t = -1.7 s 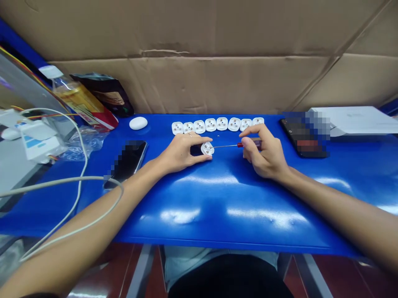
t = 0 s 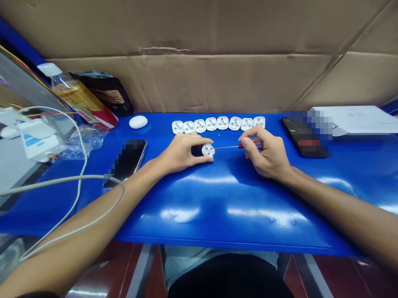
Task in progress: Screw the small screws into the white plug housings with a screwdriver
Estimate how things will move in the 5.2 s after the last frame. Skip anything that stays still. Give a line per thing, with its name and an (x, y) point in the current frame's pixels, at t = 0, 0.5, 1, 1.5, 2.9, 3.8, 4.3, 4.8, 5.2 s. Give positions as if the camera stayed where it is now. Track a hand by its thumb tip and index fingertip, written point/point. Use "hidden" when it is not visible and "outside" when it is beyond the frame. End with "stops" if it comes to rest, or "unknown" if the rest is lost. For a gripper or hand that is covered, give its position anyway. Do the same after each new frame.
screwdriver with red and blue handle: (240, 147) (240, 146) (241, 147) (239, 146) (241, 135) (239, 140) (240, 142) (239, 152) (239, 152)
small metal screw: (219, 135) (219, 135) (219, 135) (219, 135) (217, 131) (211, 138) (213, 142) hidden hidden
left hand: (213, 160)/(214, 143) (213, 159)/(214, 144) (214, 161)/(215, 145) (214, 159)/(214, 144) (213, 139)/(210, 130) (215, 140)/(210, 137) (219, 159)/(218, 134) (215, 158)/(215, 140) (215, 158)/(215, 140)
right hand: (241, 140)/(240, 141) (239, 144)/(239, 141) (240, 141)/(241, 139) (235, 146)/(240, 147) (243, 133)/(245, 135) (241, 137)/(244, 141) (243, 139)/(245, 145) (237, 150)/(241, 153) (238, 149)/(240, 153)

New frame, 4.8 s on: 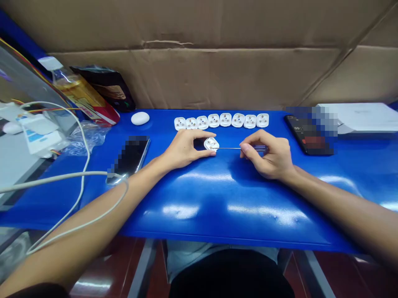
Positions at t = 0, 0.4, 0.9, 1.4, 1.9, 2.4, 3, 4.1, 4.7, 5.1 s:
right hand: (240, 147)/(244, 150) (242, 146)/(243, 150) (242, 146)/(243, 151) (241, 147)/(243, 151) (242, 147)/(243, 150) (241, 152)/(243, 143) (242, 145)/(243, 138) (242, 146)/(242, 140) (244, 141)/(241, 140) (242, 145)/(242, 136)

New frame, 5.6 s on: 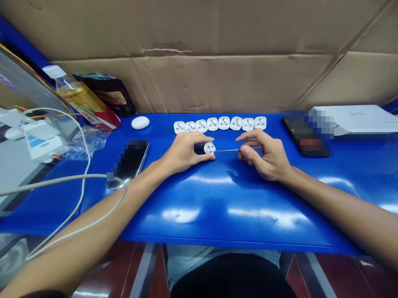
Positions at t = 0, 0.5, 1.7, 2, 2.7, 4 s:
white plug housing: (210, 148) (211, 149) (208, 148) (210, 149) (214, 148) (274, 121)
screwdriver with red and blue handle: (239, 150) (241, 150) (238, 150) (239, 147) (245, 135) hidden
left hand: (216, 157)/(216, 141) (217, 159)/(217, 142) (215, 156)/(214, 140) (216, 159)/(216, 141) (218, 161)/(219, 133) (221, 164)/(221, 143)
right hand: (240, 148)/(237, 143) (241, 145)/(240, 141) (236, 145)/(236, 147) (237, 146)/(240, 144) (242, 144)/(230, 137) (271, 128)/(275, 117)

